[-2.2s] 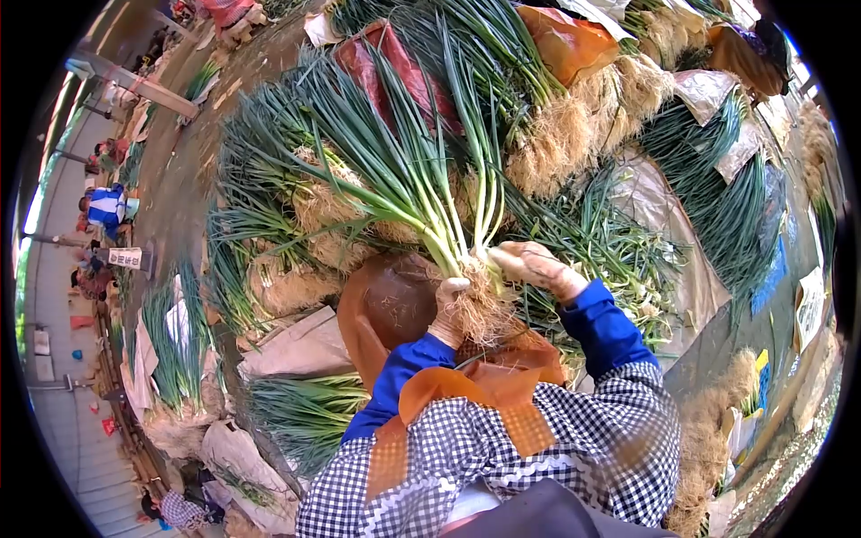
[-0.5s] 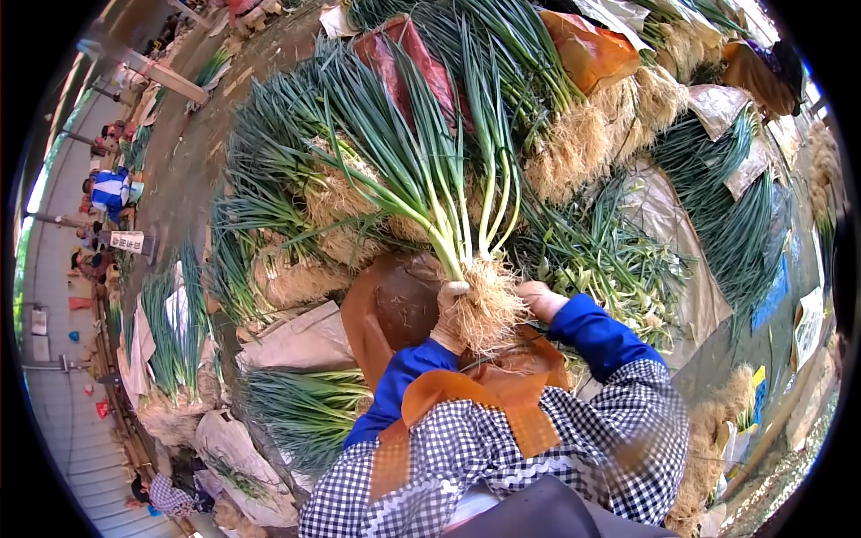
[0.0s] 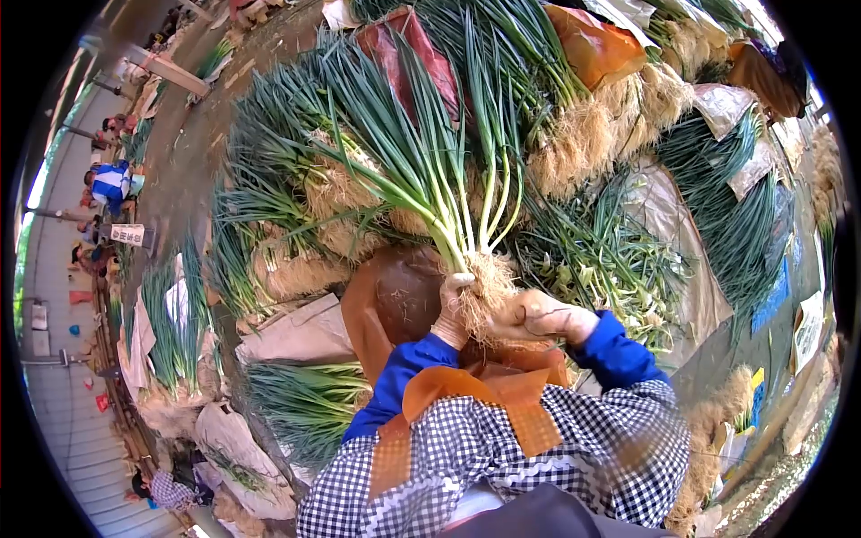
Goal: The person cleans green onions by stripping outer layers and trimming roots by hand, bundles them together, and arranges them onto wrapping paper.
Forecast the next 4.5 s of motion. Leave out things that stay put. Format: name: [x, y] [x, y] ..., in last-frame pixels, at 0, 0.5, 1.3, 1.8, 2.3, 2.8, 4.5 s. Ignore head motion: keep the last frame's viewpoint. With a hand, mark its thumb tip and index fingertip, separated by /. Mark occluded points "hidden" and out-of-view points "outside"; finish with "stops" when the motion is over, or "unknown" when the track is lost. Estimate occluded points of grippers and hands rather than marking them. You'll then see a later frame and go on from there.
bunch of green onions: [441, 198] [445, 187] [348, 194] [395, 175] [429, 191] [431, 193] [428, 205]
left hand: [468, 276]/[484, 255] [480, 282]/[491, 273] [411, 280]/[421, 228] [463, 260]/[480, 232] [492, 280]/[501, 267] [477, 288]/[496, 266] [468, 290]/[491, 266]
right hand: [509, 313]/[523, 312] [501, 232]/[496, 221] [533, 257]/[532, 248] [563, 125]/[554, 128] [502, 222]/[501, 225] [493, 199]/[485, 202] [581, 262]/[587, 256]

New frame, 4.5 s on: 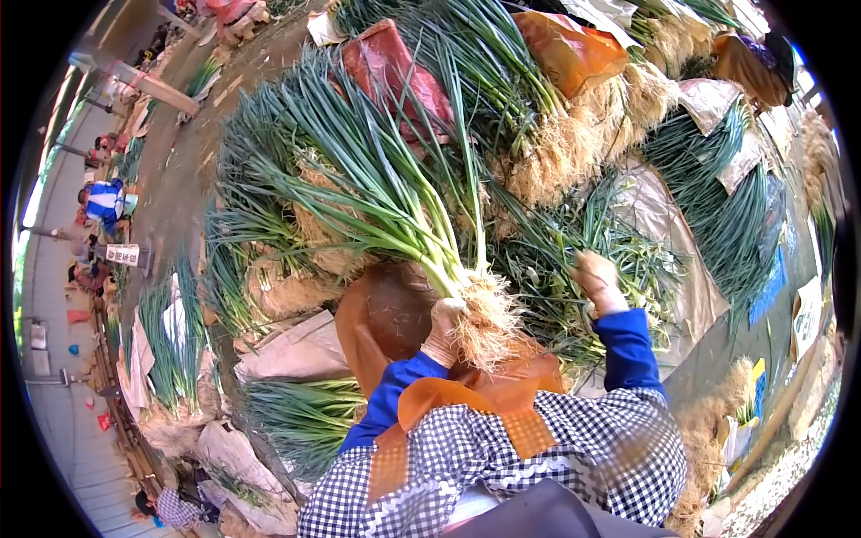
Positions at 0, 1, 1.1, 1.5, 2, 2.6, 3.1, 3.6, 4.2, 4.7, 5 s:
bunch of green onions: [414, 222] [415, 218] [413, 219] [422, 217] [395, 208] [441, 216] [435, 220] stops
small clump of green onions: hidden hidden hidden hidden [536, 91] [508, 174] [501, 188] [506, 186] [509, 191] [496, 184] [496, 188]
left hand: [458, 304]/[479, 279] [461, 297]/[476, 276] [462, 300]/[478, 281] [463, 304]/[485, 280] [453, 295]/[480, 266] [495, 296]/[503, 295] [490, 291]/[495, 285] [484, 299]/[489, 297] [475, 306]/[505, 277] [468, 302]/[491, 277] [465, 299]/[486, 283]
right hand: [571, 268]/[577, 263] [486, 260]/[484, 259] [511, 292]/[506, 308] [485, 263]/[482, 253] [554, 116]/[561, 114] [516, 207]/[508, 209] [598, 260]/[597, 273] [517, 226]/[504, 231] [525, 214]/[508, 219] [524, 265]/[526, 272] [535, 257]/[530, 247]

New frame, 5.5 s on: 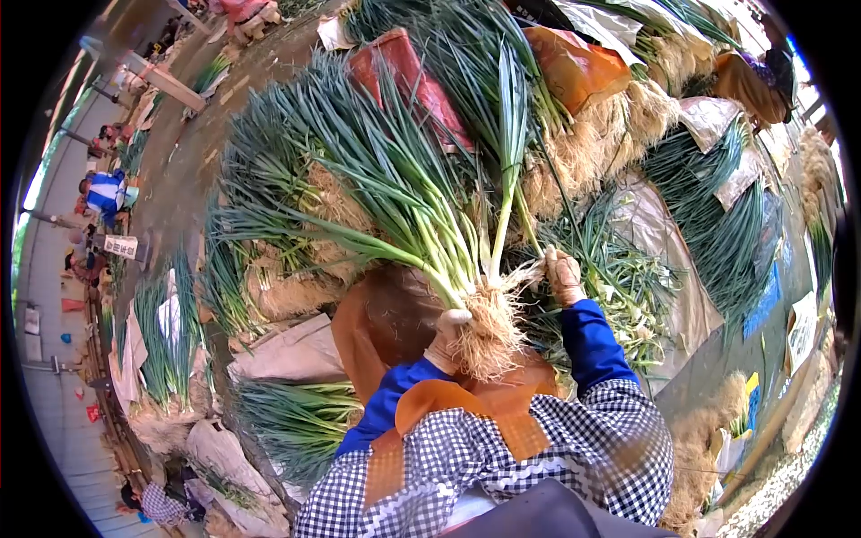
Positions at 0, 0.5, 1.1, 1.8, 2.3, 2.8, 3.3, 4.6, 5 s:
bunch of green onions: [433, 231] [436, 230] [431, 232] [430, 237] [435, 233] [363, 225] [398, 215] [419, 222] [423, 224]
small clump of green onions: [509, 191] [495, 197] [489, 192] [494, 207] hidden hidden hidden hidden hidden
thin green onion: hidden hidden hidden hidden hidden [515, 156] [503, 159] [502, 190] [506, 199]
left hand: [466, 316]/[490, 291] [468, 311]/[487, 289] [456, 322]/[492, 284] [464, 321]/[488, 301] [464, 326]/[483, 302] [426, 307]/[453, 277] [448, 293]/[471, 253] [476, 293]/[486, 287] [470, 296]/[481, 290]
right hand: [538, 251]/[537, 263] [505, 298]/[505, 297] [506, 287]/[506, 287] [585, 223]/[569, 230] [479, 294]/[477, 272] [509, 292]/[512, 280] [498, 209]/[504, 215] [498, 210]/[509, 224] [558, 286]/[571, 282]

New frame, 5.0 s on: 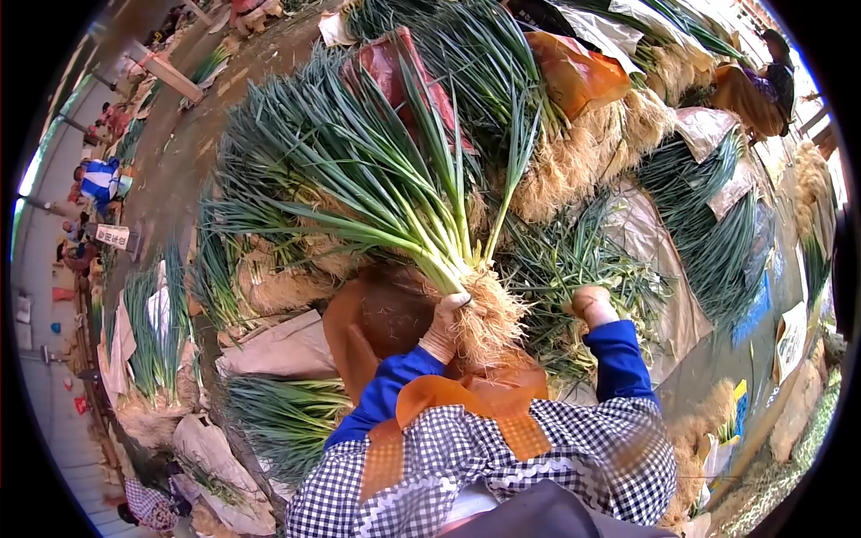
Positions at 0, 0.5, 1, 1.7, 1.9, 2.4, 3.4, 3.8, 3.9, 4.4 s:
bunch of green onions: [420, 222] [422, 218] [350, 218] [445, 227] [441, 224] stops
left hand: [465, 295]/[476, 289] [450, 299]/[482, 274] [449, 288]/[483, 261] [490, 306]/[508, 291] [489, 307]/[502, 299] [486, 304]/[495, 294] [479, 301]/[499, 290] [469, 302]/[494, 295] stops
right hand: [551, 288]/[564, 284] [507, 241]/[499, 250] [541, 186]/[543, 193] [517, 253]/[511, 242] [515, 203]/[508, 207] [559, 307]/[564, 308] [525, 248]/[527, 241] [483, 289]/[472, 286] [512, 294]/[516, 295] [563, 253]/[558, 271]

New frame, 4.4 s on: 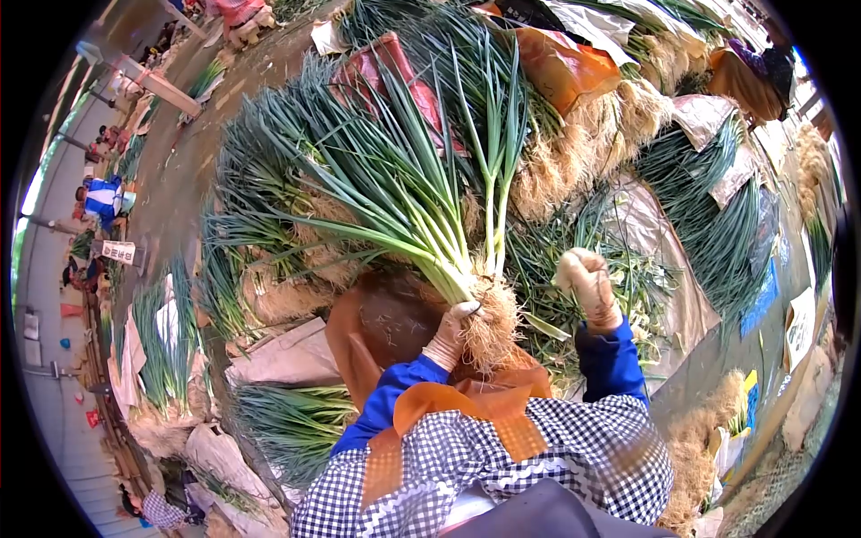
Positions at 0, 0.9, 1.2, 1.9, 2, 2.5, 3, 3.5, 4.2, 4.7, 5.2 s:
bunch of green onions: [433, 225] [433, 232] [430, 230] [425, 230] [420, 231] [422, 230] [417, 226] [424, 231] [430, 227] [367, 229] [429, 231]
pair of green onions: [498, 195] [489, 204] [480, 197] [475, 198] [470, 197] [500, 200] [501, 198] [506, 208] [509, 202] [417, 172] hidden
single green onion: hidden hidden hidden hidden hidden hidden hidden hidden hidden [514, 114] [504, 218]
left hand: [471, 305]/[486, 298] [462, 310]/[486, 294] [451, 303]/[477, 297] [449, 301]/[472, 306] [444, 303]/[471, 303] [443, 301]/[475, 283] [459, 306]/[476, 293] [458, 307]/[480, 292] [459, 307]/[487, 294] [449, 305]/[481, 287] [451, 309]/[480, 290]
right hand: [555, 253]/[551, 271] [523, 290]/[513, 298] [536, 264]/[538, 251] [493, 271]/[490, 270] [493, 267]/[483, 277] [564, 303]/[569, 313] [464, 278]/[468, 275] [499, 327]/[480, 318] [523, 286]/[519, 293] [549, 172]/[537, 173] [507, 290]/[500, 288]

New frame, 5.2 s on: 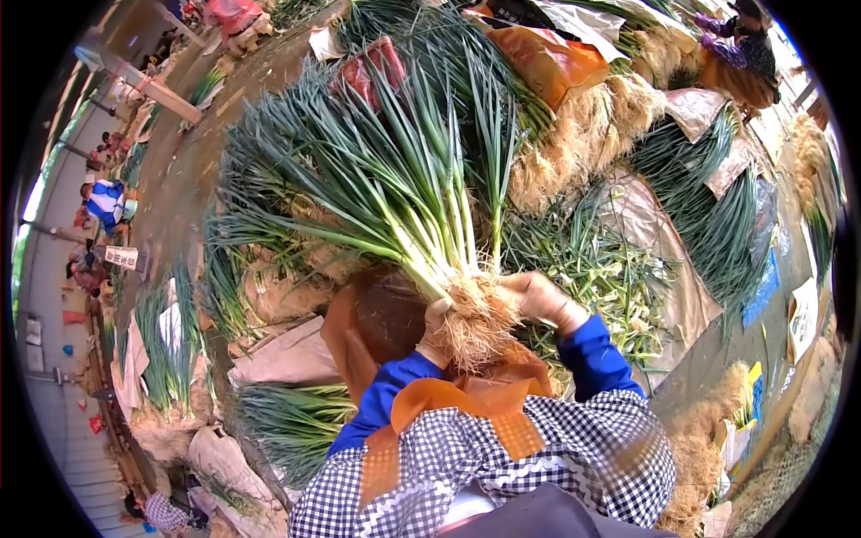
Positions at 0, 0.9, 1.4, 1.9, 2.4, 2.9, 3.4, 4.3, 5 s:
bunch of green onions: [424, 222] [422, 215] [425, 216] [420, 217] [420, 218] [414, 219] [402, 225] [281, 175] [146, 228]
single green onion: [496, 208] [493, 204] [490, 206] [488, 203] [487, 202] [483, 199] [480, 203] hidden hidden
left hand: [446, 297]/[475, 280] [446, 294]/[474, 274] [449, 291]/[474, 273] [434, 297]/[459, 277] [434, 289]/[465, 269] [432, 291]/[460, 274] [419, 295]/[454, 274] [194, 244]/[241, 181] [48, 315]/[67, 234]
right hand: [502, 279]/[495, 278] [504, 230]/[506, 215] [532, 319]/[532, 331] [484, 209]/[480, 214] [519, 297]/[516, 305] [496, 207]/[493, 222] [530, 241]/[526, 228] [349, 253]/[337, 252] [354, 189]/[348, 181]

